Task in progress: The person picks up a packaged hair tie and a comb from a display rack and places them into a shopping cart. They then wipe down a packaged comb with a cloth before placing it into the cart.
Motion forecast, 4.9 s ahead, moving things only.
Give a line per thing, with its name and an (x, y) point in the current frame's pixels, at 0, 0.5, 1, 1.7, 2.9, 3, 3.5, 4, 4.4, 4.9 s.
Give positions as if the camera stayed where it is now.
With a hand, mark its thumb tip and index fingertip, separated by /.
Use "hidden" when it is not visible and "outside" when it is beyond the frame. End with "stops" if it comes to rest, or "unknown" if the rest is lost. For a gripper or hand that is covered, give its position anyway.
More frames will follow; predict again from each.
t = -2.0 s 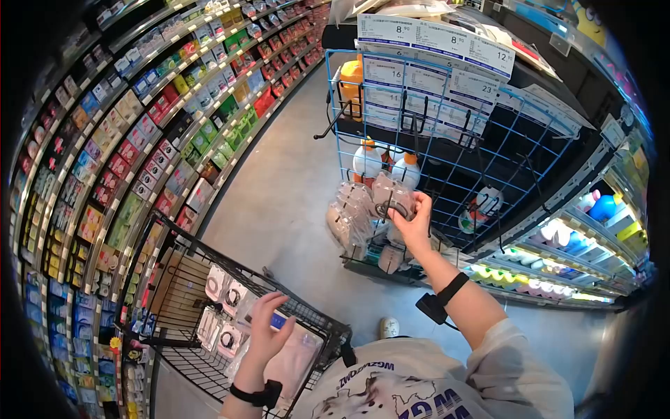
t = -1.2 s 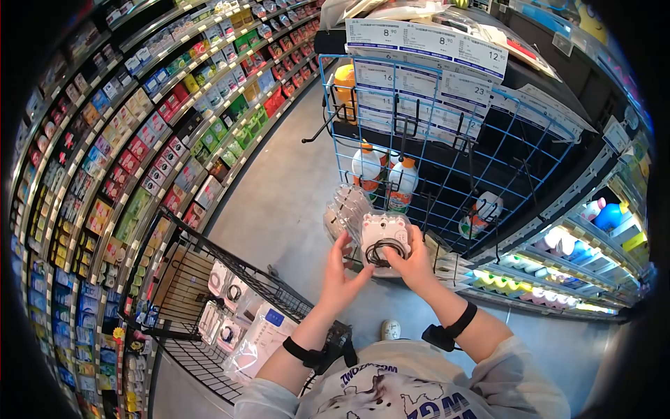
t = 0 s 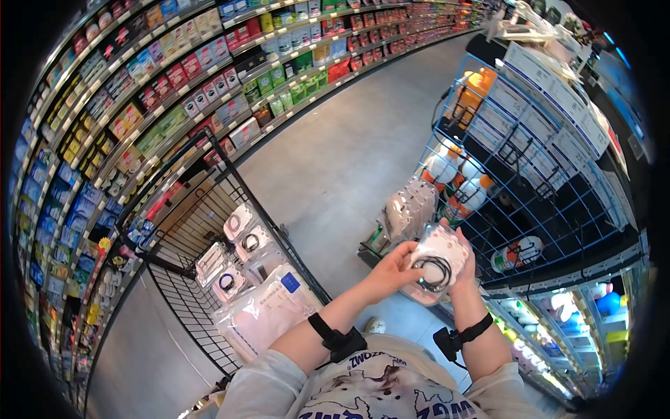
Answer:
bunch of black hair tie packs: (435, 264) (217, 258) (220, 284) (222, 279) stops
thick stack of pink hairpin packs: (409, 209) (409, 209) (409, 209) (409, 209) (409, 209) (409, 209) (409, 209) (410, 209) (406, 214) (396, 227)
left hand: (424, 273)/(425, 249) (214, 276)/(205, 252) (222, 296)/(217, 282) (226, 292)/(220, 278) (216, 280)/(208, 269) (215, 278)/(207, 268) (205, 244)/(204, 236) (378, 223)/(384, 177) (393, 223)/(404, 190) (392, 231)/(394, 203)
right hand: (460, 228)/(442, 220) (432, 263)/(417, 259) (407, 269)/(395, 265) (408, 279)/(398, 274) (416, 281)/(406, 277) (418, 281)/(408, 277) (424, 263)/(435, 245) (397, 232)/(448, 202) (399, 229)/(433, 200) (398, 238)/(420, 211)

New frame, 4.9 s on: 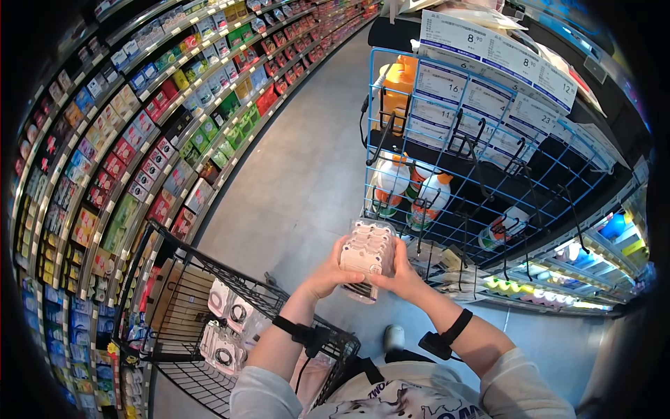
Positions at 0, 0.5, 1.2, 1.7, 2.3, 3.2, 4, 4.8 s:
thick stack of pink hairpin packs: (367, 258) (360, 270) (348, 280) (303, 305) (195, 358) (230, 360) (242, 352) (236, 353)
left hand: (361, 275)/(355, 238) (348, 283)/(358, 253) (323, 288)/(345, 269) (277, 320)/(288, 300) (184, 379)/(168, 356) (219, 367)/(215, 350) (244, 367)/(220, 347) (199, 356)/(198, 357)
right hand: (370, 278)/(385, 237) (400, 237)/(376, 239) (368, 224)/(363, 226) (368, 227)/(361, 231) (372, 236)/(363, 240) (374, 239)/(367, 242) (375, 241)/(369, 244) (376, 244)/(369, 247)

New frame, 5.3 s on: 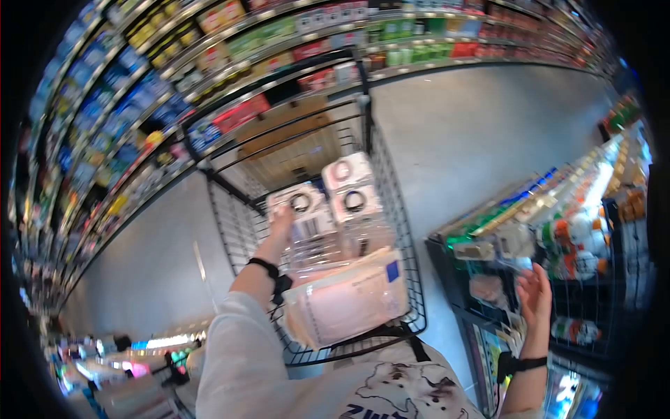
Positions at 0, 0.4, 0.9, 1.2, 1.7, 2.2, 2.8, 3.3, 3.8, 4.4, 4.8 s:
bunch of clear sewing kit pouches: hidden hidden (515, 344) (515, 344) (515, 344) (515, 344) (511, 346) (502, 361) (495, 376) (470, 379) (462, 381)
left hand: (287, 206)/(284, 213) (270, 198)/(283, 203) (400, 213)/(400, 200) (492, 312)/(497, 309) (497, 352)/(498, 347) (493, 356)/(496, 345) (450, 377)/(453, 370) (462, 374)/(466, 365) (496, 372)/(504, 346) (476, 371)/(474, 369) (467, 373)/(465, 371)
right hand: (542, 270)/(533, 265) (545, 278)/(535, 274) (508, 351)/(510, 346) (512, 371)/(535, 364) (516, 356)/(545, 342) (517, 361)/(539, 350) (515, 358)/(516, 358) (513, 369)/(512, 367) (508, 379)/(507, 378) (525, 361)/(534, 355) (522, 346)/(535, 341)

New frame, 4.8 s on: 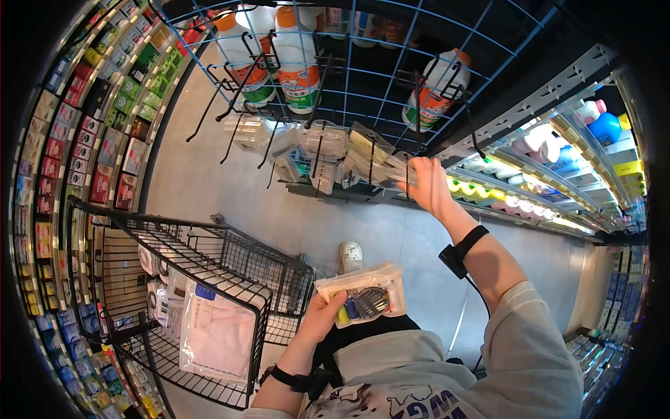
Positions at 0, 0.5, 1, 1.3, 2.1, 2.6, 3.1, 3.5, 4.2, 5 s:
bunch of clear sewing kit pouches: (362, 296) (362, 298) (364, 303) (365, 308) (368, 302) (370, 298) (373, 285) (387, 276) (362, 282) (170, 384)
bunch of clear sewing kit pouches: (396, 173) (397, 191) (401, 217) (405, 225) (406, 218) (408, 235) (409, 233) (413, 232) (355, 235) (143, 368)
left hand: (343, 292)/(349, 287) (343, 296)/(348, 291) (346, 301)/(351, 295) (346, 305)/(352, 299) (349, 301)/(352, 283) (352, 294)/(356, 277) (356, 280)/(359, 262) (372, 265)/(380, 248) (349, 284)/(355, 259) (151, 395)/(147, 382)
right hand: (402, 185)/(412, 162) (405, 192)/(408, 179) (413, 205)/(410, 201) (418, 212)/(415, 207) (419, 219)/(420, 208) (416, 216)/(412, 209) (416, 210)/(413, 207) (418, 212)/(410, 210) (386, 242)/(378, 238) (132, 367)/(104, 354)

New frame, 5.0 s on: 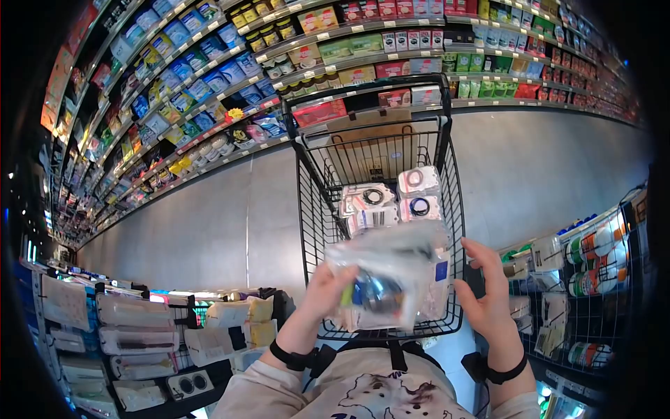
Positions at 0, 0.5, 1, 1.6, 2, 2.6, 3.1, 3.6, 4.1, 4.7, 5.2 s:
bunch of clear sewing kit pouches: (379, 286) (335, 185) (345, 194) (353, 206) stops
bunch of clear sewing kit pouches: (396, 257) (317, 183) (323, 188) (340, 199) stops
yellow needle packs: (552, 337) (552, 337) (552, 337) (552, 337) (556, 336) (533, 360) (522, 356) (329, 207) (322, 200) stops
left hand: (353, 268)/(360, 254) (326, 194)/(316, 194) (344, 214)/(329, 202) (464, 240)/(466, 219) (521, 336)/(530, 326) (519, 346)/(524, 339) (521, 352)/(521, 344) (330, 226)/(321, 228) (331, 223)/(318, 219) (334, 225)/(323, 222) (337, 235)/(317, 223)
right hand: (460, 282)/(467, 246) (464, 319)/(464, 306) (482, 340)/(483, 326) (555, 359)/(574, 356) (555, 353)/(570, 346) (548, 364)/(550, 364) (541, 362)/(549, 351) (516, 343)/(518, 334) (524, 346)/(526, 338) (559, 324)/(574, 314) (553, 321)/(565, 316)

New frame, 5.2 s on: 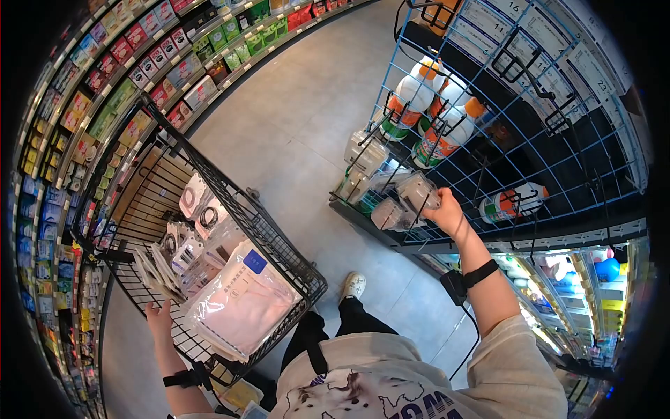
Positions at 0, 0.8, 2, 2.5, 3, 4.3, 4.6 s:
small bunch of pink hair clip packs: (418, 195) (407, 219) (405, 268) (334, 300) (205, 355) (167, 302) (168, 302)
left hand: (168, 301)/(154, 302) (168, 310)/(160, 302) (379, 273)/(370, 250) (324, 345)/(324, 301) (205, 376)/(180, 348) (178, 314)/(159, 312) (181, 316)/(155, 307)
right hand: (424, 211)/(437, 193) (419, 225)/(417, 217) (426, 265)/(416, 254) (349, 314)/(332, 273) (207, 373)/(183, 349) (279, 316)/(267, 299) (313, 297)/(301, 279)

